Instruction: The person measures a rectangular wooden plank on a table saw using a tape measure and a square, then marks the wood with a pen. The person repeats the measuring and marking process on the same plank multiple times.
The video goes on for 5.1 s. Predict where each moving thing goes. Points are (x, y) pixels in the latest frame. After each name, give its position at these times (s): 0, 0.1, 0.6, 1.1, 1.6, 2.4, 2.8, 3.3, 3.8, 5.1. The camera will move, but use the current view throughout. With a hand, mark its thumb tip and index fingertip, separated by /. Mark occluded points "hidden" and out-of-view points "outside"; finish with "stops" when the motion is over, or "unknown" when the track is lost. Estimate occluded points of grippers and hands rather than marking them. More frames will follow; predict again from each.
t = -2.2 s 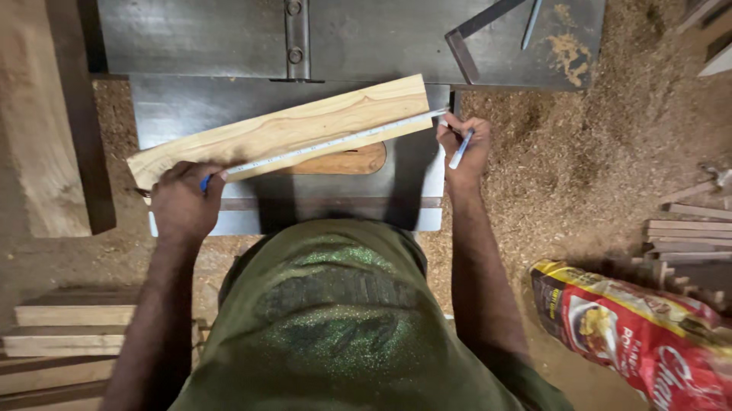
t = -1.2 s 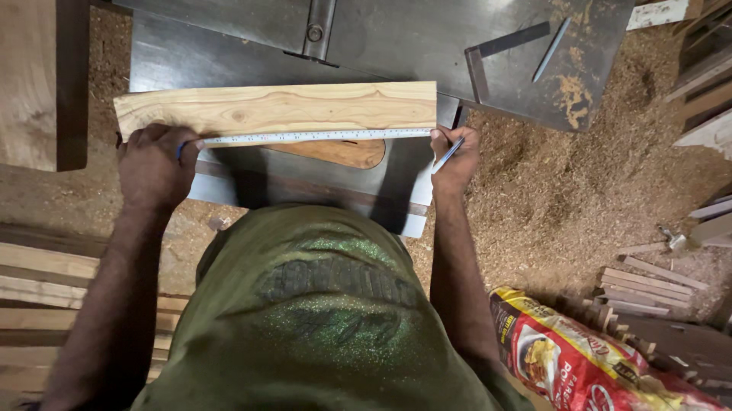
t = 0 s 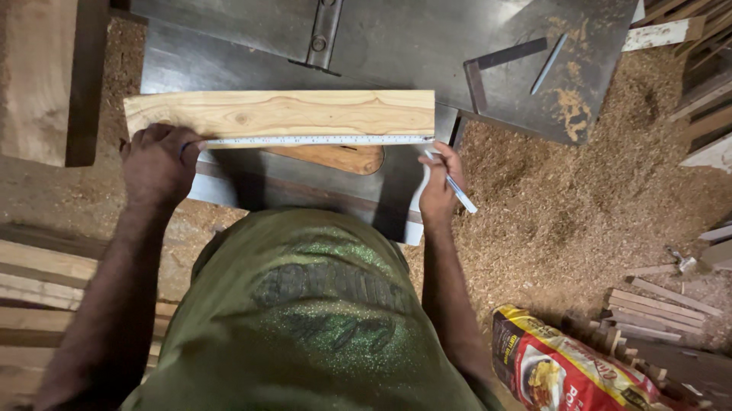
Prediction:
light wooden plank: (280, 116) (282, 117) (282, 120) (281, 120) (275, 116) (260, 110) (259, 113) (253, 106) (266, 114) (279, 126)
blue tape measure: (189, 147) (191, 147) (190, 151) (188, 151) (184, 147) (137, 137) (102, 101) (83, 100) (171, 133) (191, 116)
blue and white pen: (453, 184) (444, 181) (439, 177) (438, 177) (451, 183) (464, 176) (449, 125) (455, 167) (475, 184) (468, 179)
left hand: (202, 144)/(193, 142) (203, 145)/(193, 142) (202, 146)/(194, 144) (204, 145)/(194, 143) (195, 142)/(187, 142) (152, 126)/(147, 124) (116, 96)/(116, 105) (88, 98)/(92, 106) (192, 126)/(183, 127) (187, 122)/(183, 120)
right hand: (440, 160)/(435, 150) (428, 160)/(428, 154) (417, 159)/(421, 156) (416, 158)/(419, 154) (423, 163)/(431, 160) (432, 148)/(435, 145) (437, 107)/(439, 106) (447, 142)/(448, 142) (467, 160)/(472, 154) (436, 155)/(438, 150)

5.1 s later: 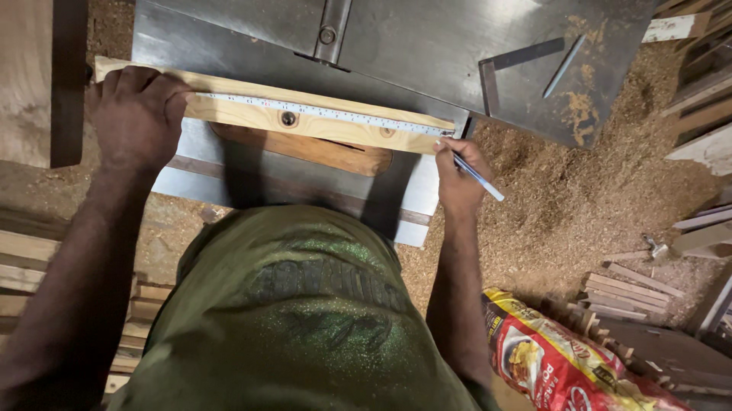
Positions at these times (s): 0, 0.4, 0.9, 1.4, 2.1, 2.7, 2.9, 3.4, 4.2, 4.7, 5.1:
light wooden plank: (278, 110) (277, 111) (274, 109) (273, 109) (270, 107) (254, 91) (254, 91) (254, 91) (254, 91) (265, 92) (263, 97)
blue tape measure: (183, 96) (183, 96) (179, 96) (178, 96) (171, 92) (239, 166) (221, 166) (230, 160) (280, 155) stops
blue and white pen: (474, 172) (471, 165) (467, 166) (467, 165) (483, 183) (478, 130) (471, 99) (469, 148) (455, 236) (446, 199) (436, 179)
metal try square: (504, 62) (504, 62) (504, 62) (504, 62) (504, 62) (504, 62) (478, 56) (473, 72) (404, 128) (422, 133) (420, 131)
left hand: (179, 103)/(175, 100) (180, 102)/(176, 99) (179, 99)/(173, 100) (175, 98)/(171, 101) (168, 96)/(166, 97) (251, 175)/(243, 169) (233, 171)/(225, 161) (264, 161)/(248, 136) (401, 80)/(399, 76) (418, 105)/(412, 81) (417, 104)/(412, 82)
right hand: (442, 146)/(444, 141) (436, 144)/(442, 141) (434, 145)/(439, 141) (434, 144)/(439, 140) (452, 159)/(454, 155) (467, 95)/(474, 93) (460, 88)/(480, 71) (442, 120)/(458, 116) (442, 192)/(436, 180) (432, 181)/(434, 174) (424, 153)/(430, 154)

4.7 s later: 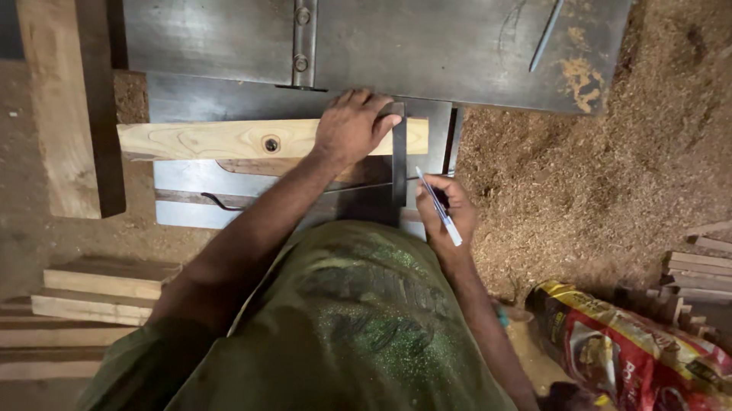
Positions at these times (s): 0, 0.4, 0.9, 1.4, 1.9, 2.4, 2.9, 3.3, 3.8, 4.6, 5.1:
light wooden plank: (274, 138) (272, 143) (272, 142) (270, 141) (269, 142) (268, 140) (270, 138) (267, 139) (264, 139) (251, 126) (264, 114)
blue and white pen: (439, 207) (428, 188) (424, 183) (417, 179) (425, 170) (422, 150) (436, 173) (438, 163) (437, 197) (518, 200) (497, 209)
metal try square: (399, 148) (395, 147) (393, 147) (392, 146) (391, 147) (390, 148) (394, 148) (392, 147) (381, 147) (508, 141) (486, 157)
left hand: (396, 121)/(387, 101) (394, 121)/(386, 102) (395, 123)/(385, 102) (393, 123)/(384, 102) (392, 124)/(384, 103) (392, 123)/(383, 102) (392, 122)/(384, 103) (390, 122)/(382, 102) (370, 128)/(360, 107) (332, 153)/(305, 94) (340, 132)/(310, 78)
right hand: (421, 191)/(424, 184) (410, 166)/(417, 165) (406, 160)/(413, 159) (403, 162)/(410, 155) (407, 152)/(409, 146) (406, 133)/(412, 129) (413, 153)/(416, 148) (409, 144)/(414, 143) (413, 172)/(413, 161) (495, 172)/(497, 173) (479, 183)/(482, 182)

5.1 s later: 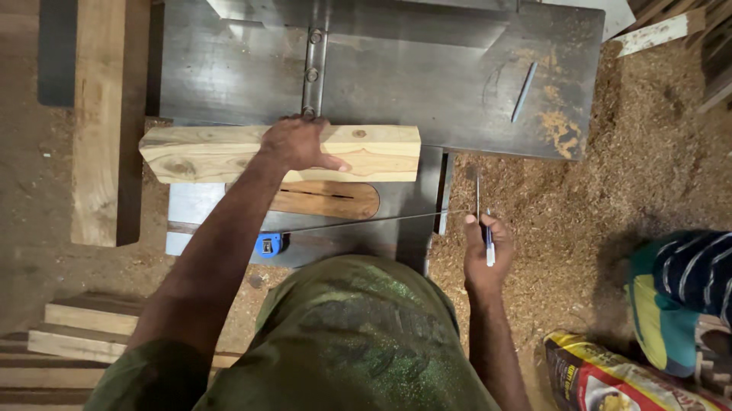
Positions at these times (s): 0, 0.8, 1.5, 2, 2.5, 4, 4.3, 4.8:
light wooden plank: (280, 154) (272, 171) (287, 168) stops
blue tape measure: (269, 244) (265, 244) (262, 243) (258, 235) (250, 227) (273, 241) stops
blue and white pen: (489, 242) (450, 145) (459, 242) (442, 271) (450, 277) (449, 271) (448, 273) (375, 331)
metal try square: (477, 194) (438, 110) stops
left hand: (346, 171)/(321, 126) (332, 197)/(313, 146) (285, 253)/(245, 222) (286, 246)/(237, 213) (278, 239)/(233, 205) (382, 128)/(406, 156) (383, 123)/(405, 151) (400, 127)/(414, 152)
right hand: (472, 217)/(474, 217) (437, 141)/(450, 125) (454, 228)/(459, 226) (431, 261)/(433, 268) (439, 264)/(442, 271) (441, 258)/(439, 267) (437, 261)/(434, 270) (373, 311)/(370, 320)

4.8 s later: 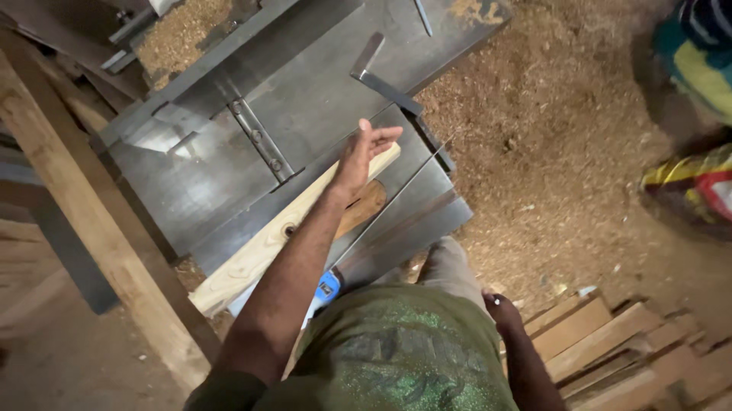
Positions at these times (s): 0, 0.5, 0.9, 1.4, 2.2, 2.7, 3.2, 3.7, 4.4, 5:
light wooden plank: (286, 228) (286, 228) (286, 228) (286, 209) (301, 220) (303, 220) (301, 218) (300, 222) (283, 213) (285, 210)
blue and white pen: (496, 301) (469, 306) (470, 305) (465, 293) (492, 283) (481, 289) (480, 287) (478, 283) (510, 263) (535, 223)
left hand: (360, 122)/(396, 129) (388, 148)/(394, 136) (394, 162)/(399, 142) (368, 177)/(370, 147) (337, 229)/(290, 197) (335, 226)/(294, 197) (335, 224)/(294, 196) (333, 227)/(294, 199) (312, 214)/(285, 184) (315, 212)/(284, 179)
right hand: (480, 284)/(486, 294) (459, 293)/(462, 300) (458, 290)/(460, 304) (453, 278)/(457, 285) (471, 268)/(471, 278) (463, 276)/(470, 284) (464, 276)/(472, 282) (463, 270)/(468, 277) (483, 249)/(490, 258) (503, 217)/(508, 223)

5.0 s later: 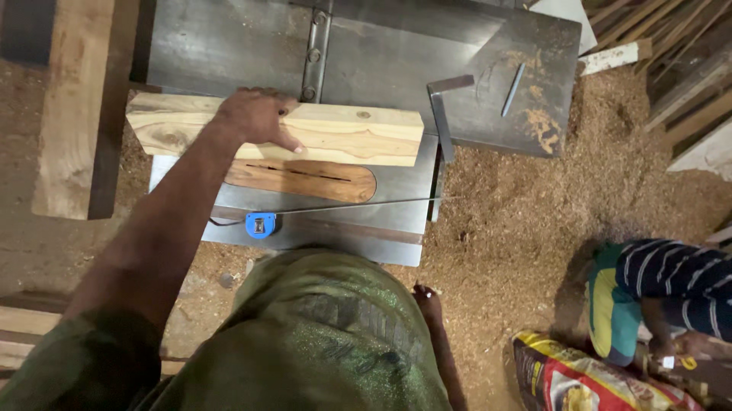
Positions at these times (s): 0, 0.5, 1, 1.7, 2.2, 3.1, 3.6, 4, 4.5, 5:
light wooden plank: (276, 130) (275, 133) (280, 143) (293, 147) (272, 145) (277, 130) (277, 130) (277, 130) (277, 130) (289, 134)
blue and white pen: (428, 295) (476, 274) (536, 126) (487, 177) (468, 186) (359, 195) (521, 161) (458, 157) (452, 177) (435, 200)
left hand: (299, 155)/(292, 105) (299, 155)/(290, 105) (304, 166)/(294, 118) (333, 186)/(326, 129) (324, 174)/(315, 134) (315, 184)/(310, 152) (177, 128)/(97, 114) (313, 180)/(307, 157) (309, 181)/(303, 158) (308, 149)/(308, 124)
right hand: (412, 274)/(408, 281) (463, 254)/(486, 253) (582, 124)/(523, 101) (487, 161)/(473, 163) (449, 163)/(443, 166) (334, 187)/(335, 166) (495, 144)/(522, 133) (444, 146)/(450, 137) (437, 166)/(440, 158) (420, 185)/(424, 180)

